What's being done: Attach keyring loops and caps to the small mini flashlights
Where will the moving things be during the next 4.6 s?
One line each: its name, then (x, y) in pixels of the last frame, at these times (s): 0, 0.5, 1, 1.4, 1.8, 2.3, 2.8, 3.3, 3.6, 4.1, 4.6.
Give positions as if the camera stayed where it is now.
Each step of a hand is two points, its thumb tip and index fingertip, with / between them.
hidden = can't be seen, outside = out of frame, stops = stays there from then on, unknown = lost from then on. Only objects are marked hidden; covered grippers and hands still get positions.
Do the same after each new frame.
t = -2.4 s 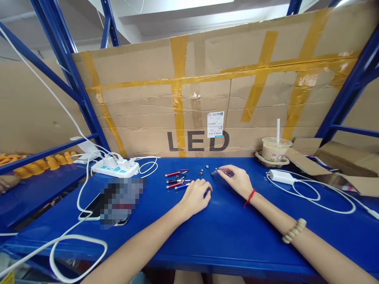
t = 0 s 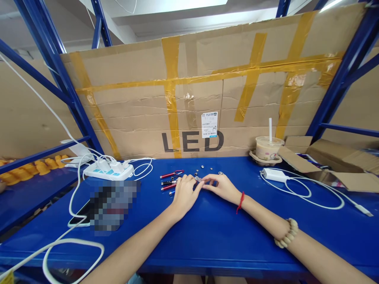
silver mini flashlight: (199, 180) (205, 189) (210, 201) (211, 201) (200, 181) (212, 197) (213, 200) (213, 200) (209, 195) (201, 187) (204, 187)
left hand: (203, 181)/(201, 184) (208, 189)/(202, 195) (215, 204)/(204, 207) (215, 203)/(204, 207) (204, 181)/(198, 190) (215, 200)/(214, 199) (216, 202)/(213, 203) (216, 203)/(211, 203) (212, 198)/(209, 196) (207, 187)/(204, 190) (209, 189)/(207, 191)
right hand: (203, 185)/(201, 183) (210, 179)/(208, 170) (211, 178)/(207, 172) (210, 179)/(209, 179) (215, 179)/(217, 180) (216, 183)/(215, 181) (223, 180)/(221, 172) (222, 177)/(218, 177) (220, 174)/(219, 176) (218, 176)/(216, 175) (214, 179)/(213, 180)

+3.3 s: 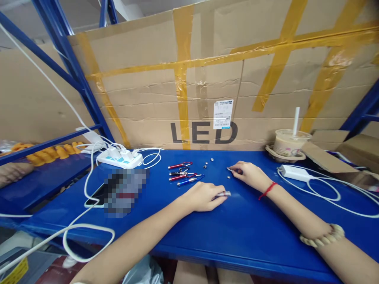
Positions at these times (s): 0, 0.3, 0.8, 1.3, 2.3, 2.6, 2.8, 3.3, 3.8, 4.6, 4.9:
silver mini flashlight: (223, 194) (219, 189) (211, 180) (214, 181) (211, 177) (210, 176) (210, 176) (210, 175) (210, 173) (212, 180) (210, 177)
small silver button battery: hidden (226, 171) (227, 172) (223, 172) (222, 171) (213, 176) (213, 175) (214, 174) hidden hidden hidden
left hand: (226, 198)/(220, 197) (222, 193)/(219, 190) (217, 181)/(213, 183) (219, 183)/(216, 184) (216, 179)/(215, 181) (214, 179)/(214, 179) (214, 178)/(215, 176) (214, 178)/(215, 177) (214, 176)/(213, 174) (218, 180)/(216, 179) (215, 178)/(213, 178)
right hand: (233, 171)/(229, 171) (231, 168)/(230, 170) (229, 170)/(227, 169) (225, 173)/(223, 174) (222, 171)/(223, 173) (217, 176)/(213, 176) (217, 177)/(214, 177) (219, 176)/(215, 175) (222, 169)/(219, 169) (222, 175)/(222, 176) (217, 174)/(215, 175)

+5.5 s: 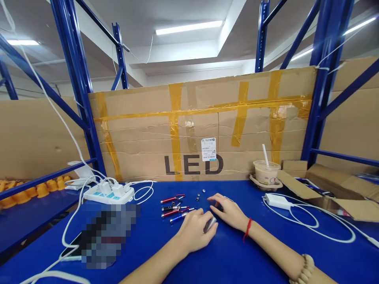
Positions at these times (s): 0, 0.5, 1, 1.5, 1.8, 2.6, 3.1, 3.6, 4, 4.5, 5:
silver mini flashlight: (210, 224) (209, 229) (207, 223) (200, 203) (200, 203) (199, 206) (210, 225) (205, 222) (209, 226) (202, 216) (206, 213)
left hand: (214, 222)/(209, 225) (212, 229)/(203, 233) (210, 222)/(203, 228) (202, 204)/(202, 203) (202, 203)/(203, 204) (204, 205)/(203, 208) (215, 226)/(209, 229) (211, 223)/(205, 224) (214, 227)/(208, 228) (207, 217)/(202, 217) (208, 215)/(207, 219)
right hand: (210, 205)/(206, 202) (203, 202)/(198, 194) (206, 203)/(204, 203) (209, 205)/(210, 206) (208, 204)/(211, 205) (210, 193)/(207, 193) (206, 199)/(202, 189) (207, 198)/(200, 195) (205, 200)/(201, 193) (209, 200)/(207, 197) (211, 211)/(215, 211)

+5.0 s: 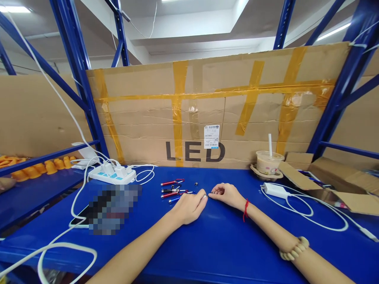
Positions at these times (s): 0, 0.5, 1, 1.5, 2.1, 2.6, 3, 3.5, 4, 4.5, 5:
flashlight end cap: hidden hidden (209, 190) (210, 196) (206, 190) (208, 200) (208, 204) (210, 196) (209, 190) (210, 199) (209, 198)
left hand: (206, 198)/(204, 201) (204, 191)/(206, 190) (205, 191)/(209, 188) (207, 198)/(211, 194) (202, 191)/(206, 190) (205, 201)/(208, 202) (205, 203)/(204, 206) (207, 199)/(210, 197) (206, 193)/(210, 191) (208, 200)/(212, 200) (207, 200)/(208, 202)
right hand: (209, 194)/(213, 195) (212, 184)/(207, 179) (209, 190)/(209, 189) (208, 196)/(211, 198) (207, 192)/(207, 189) (208, 201)/(211, 204) (207, 204)/(214, 207) (207, 197)/(217, 202) (209, 192)/(210, 190) (209, 201)/(218, 203) (206, 199)/(218, 200)

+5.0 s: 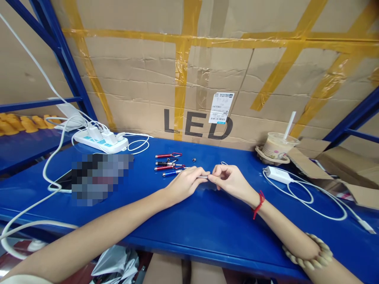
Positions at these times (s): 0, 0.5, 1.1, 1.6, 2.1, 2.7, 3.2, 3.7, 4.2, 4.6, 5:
silver mini flashlight: (204, 177) (204, 172) (202, 171) (202, 180) (202, 176) (205, 174) (202, 173) (203, 172) (202, 172) (202, 172) (201, 168)
flashlight end cap: (208, 177) (208, 172) (206, 170) (206, 180) (205, 177) (209, 175) (207, 173) (207, 173) (206, 173) (206, 171) (206, 167)
left hand: (206, 178)/(206, 180) (206, 174)/(210, 172) (203, 173)/(207, 174) (204, 182)/(206, 182) (203, 178)/(206, 177) (207, 177)/(213, 173) (206, 176)/(211, 172) (206, 175)/(209, 173) (205, 175)/(208, 174) (205, 174)/(207, 173) (203, 170)/(206, 169)
right hand: (206, 177)/(218, 180) (207, 174)/(216, 178) (208, 174)/(207, 175) (205, 181)/(214, 187) (205, 177)/(214, 182) (207, 178)/(213, 180) (206, 174)/(212, 180) (205, 172)/(211, 178) (205, 171)/(210, 180) (205, 171)/(209, 177) (207, 169)/(205, 166)

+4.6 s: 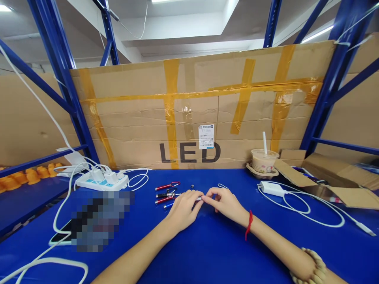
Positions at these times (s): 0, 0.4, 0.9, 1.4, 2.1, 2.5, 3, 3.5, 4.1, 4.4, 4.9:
left hand: (202, 200)/(204, 199) (199, 196)/(202, 195) (202, 197)/(206, 196) (203, 199)/(207, 197) (203, 200)/(206, 202) (204, 205)/(207, 206) (204, 204)/(206, 202) (202, 198)/(205, 196) (203, 200)/(206, 202) stops
right hand: (201, 197)/(206, 203) (202, 195)/(201, 192) (206, 197)/(205, 196) (206, 197)/(205, 197) (208, 199)/(209, 200) (205, 206)/(213, 209) (204, 202)/(211, 205) (203, 198)/(208, 198) (208, 201)/(208, 200) (208, 201)/(208, 199) (207, 204)/(210, 204)

